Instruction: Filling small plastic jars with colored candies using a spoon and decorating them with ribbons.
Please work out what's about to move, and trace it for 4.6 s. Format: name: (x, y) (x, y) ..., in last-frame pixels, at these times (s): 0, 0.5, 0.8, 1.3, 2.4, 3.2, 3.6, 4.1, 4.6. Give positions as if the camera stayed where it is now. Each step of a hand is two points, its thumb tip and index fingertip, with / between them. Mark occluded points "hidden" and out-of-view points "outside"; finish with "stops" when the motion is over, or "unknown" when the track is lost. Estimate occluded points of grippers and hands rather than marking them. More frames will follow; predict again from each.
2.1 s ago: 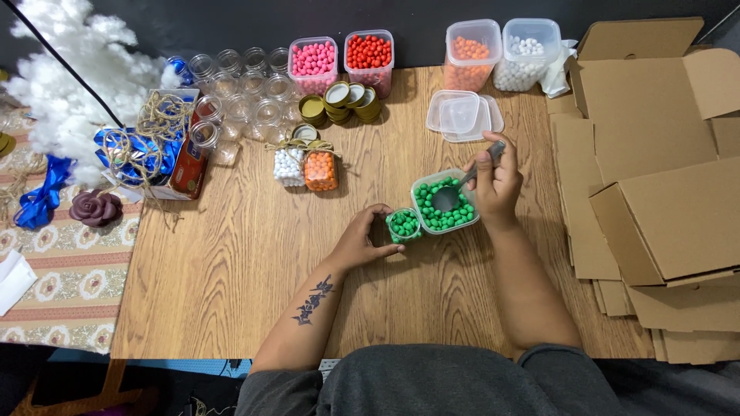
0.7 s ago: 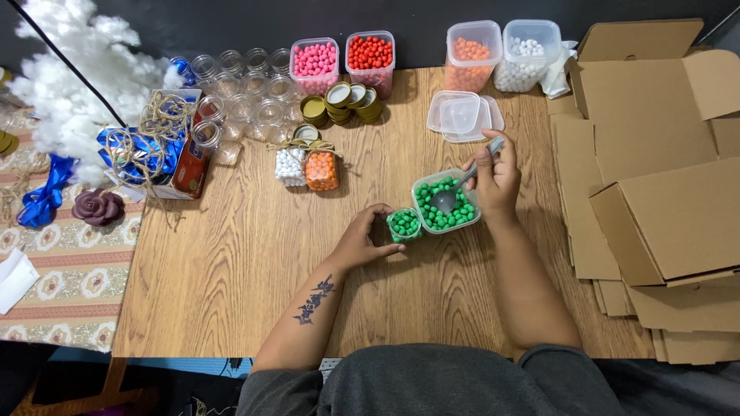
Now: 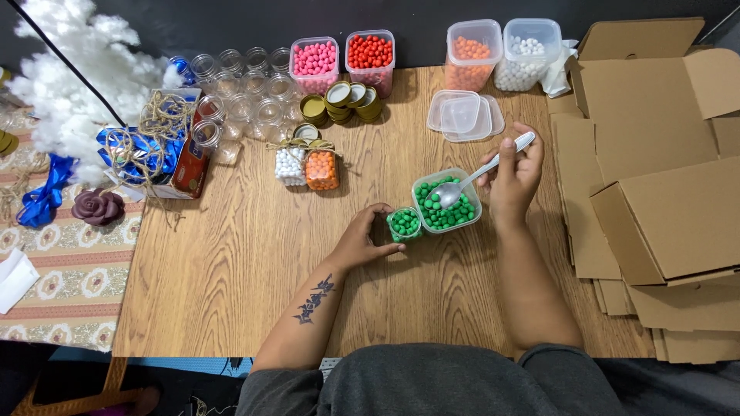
metal spoon: (481, 172) (476, 174) (482, 170) (476, 173) (461, 183) (468, 177) (482, 173) (464, 180) (476, 178)
right hand: (513, 140)/(517, 126) (508, 157)/(518, 139) (517, 151)/(525, 135) (502, 148)/(503, 134) (489, 159)/(497, 141) (486, 145)/(487, 133) (513, 138)/(516, 127) (493, 154)/(498, 138) (498, 157)/(501, 142)

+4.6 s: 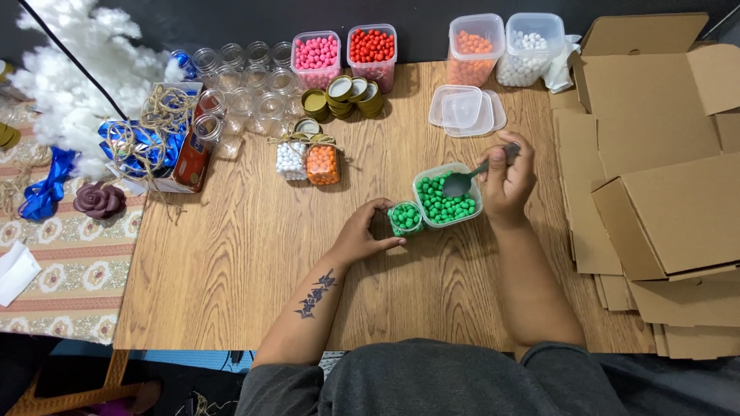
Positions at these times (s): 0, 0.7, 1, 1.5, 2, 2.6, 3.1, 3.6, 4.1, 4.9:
right hand: (501, 150)/(503, 135) (516, 135)/(516, 126) (491, 139)/(492, 127) (516, 134)/(519, 124) (501, 163)/(510, 145) (507, 146)/(509, 132) (510, 136)/(512, 126) (507, 142)/(513, 130) (517, 153)/(525, 137) (492, 140)/(493, 130)

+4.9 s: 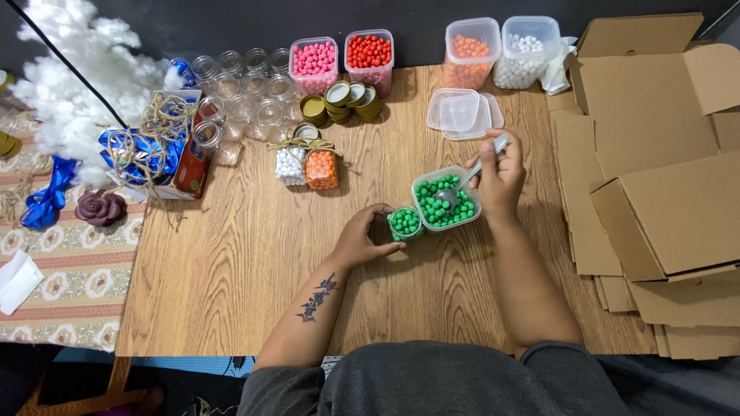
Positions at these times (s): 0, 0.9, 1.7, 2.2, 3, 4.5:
metal spoon: (468, 176) (472, 173) (483, 169) (496, 173) (482, 183) (515, 164)
plastic tub of green candies: (446, 199) (446, 199) (446, 199) (446, 199) (447, 213) (530, 154)
right hand: (489, 142)/(490, 132) (502, 144)/(507, 133) (526, 149)/(531, 136) (539, 165)/(545, 148) (473, 169)/(475, 162) (464, 189)/(477, 179)

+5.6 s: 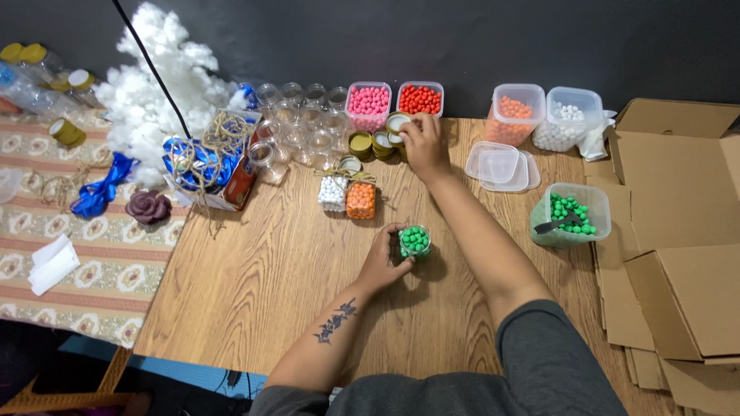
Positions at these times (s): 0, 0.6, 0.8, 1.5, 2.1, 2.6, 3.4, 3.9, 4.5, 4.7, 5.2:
small jar of green candies: (414, 242) (426, 256) (428, 257) (428, 257) (425, 259) stops
gold jar lid: (398, 122) (457, 243) (463, 247) (463, 242) (479, 242) stops
translucent inner jar seal: (398, 121) (457, 244) (462, 248) (458, 240) (431, 257) stops
left hand: (413, 263)/(403, 228) (423, 278)/(414, 240) (425, 280)/(415, 242) (425, 281)/(417, 242) (432, 280)/(429, 238) (420, 255)/(433, 241) (417, 255)/(425, 248) (419, 248)/(414, 242) (425, 247)/(413, 242) (425, 245)/(412, 239) (423, 245)/(410, 237)
right hand: (401, 132)/(403, 131) (459, 251)/(461, 251) (465, 247)/(460, 242) (466, 245)/(462, 235) (435, 259)/(427, 253) (440, 261)/(431, 246) (438, 263)/(434, 248) (440, 257)/(441, 245) (439, 253)/(446, 240) (440, 253)/(446, 242) (434, 251)/(441, 238)

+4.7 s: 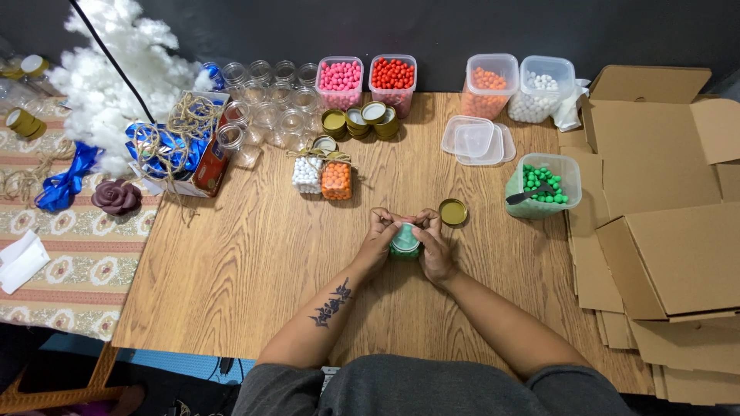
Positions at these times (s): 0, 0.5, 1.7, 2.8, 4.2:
gold jar lid: (452, 211) (452, 211) (450, 213) (402, 248) (400, 244)
left hand: (402, 222)/(389, 216) (400, 222)/(388, 214) (409, 250)/(390, 216) (412, 260)/(406, 227) (413, 263)/(403, 219)
right hand: (418, 229)/(424, 218) (411, 227)/(418, 214) (440, 219)/(447, 186) (431, 251)/(384, 220) (410, 255)/(395, 224)

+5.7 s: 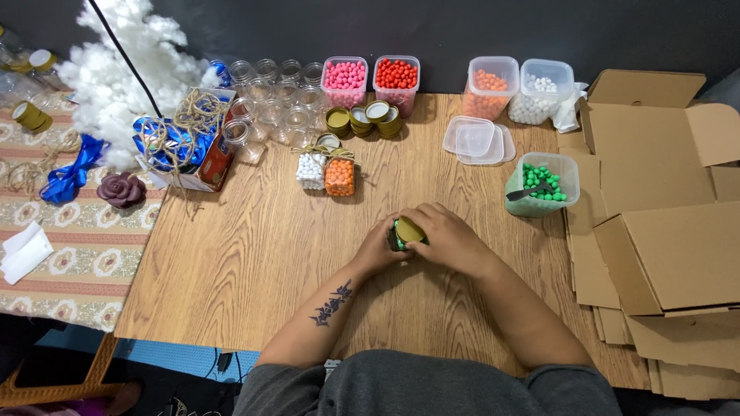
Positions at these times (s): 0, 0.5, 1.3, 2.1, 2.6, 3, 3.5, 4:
small jar of green candies: (404, 236) (402, 234) (409, 233) (418, 225) stops
gold jar lid: (409, 229) (407, 226) (412, 225) (421, 216) stops
piece of jute twine: hidden hidden hidden (162, 138) (130, 113) (288, 204) (416, 227) (422, 204)
left hand: (416, 257)/(408, 214) (412, 255)/(406, 215) (407, 271)/(391, 207) (200, 142)/(185, 131) (119, 112)/(91, 92) (278, 196)/(277, 171) (393, 239)/(399, 218) (396, 206)/(403, 201)
right hand: (408, 248)/(401, 213) (401, 242)/(407, 208) (398, 240)/(409, 211) (409, 229)/(424, 204) (411, 231)/(426, 204) (422, 241)/(441, 204) (436, 226)/(438, 200) (444, 206)/(442, 200)

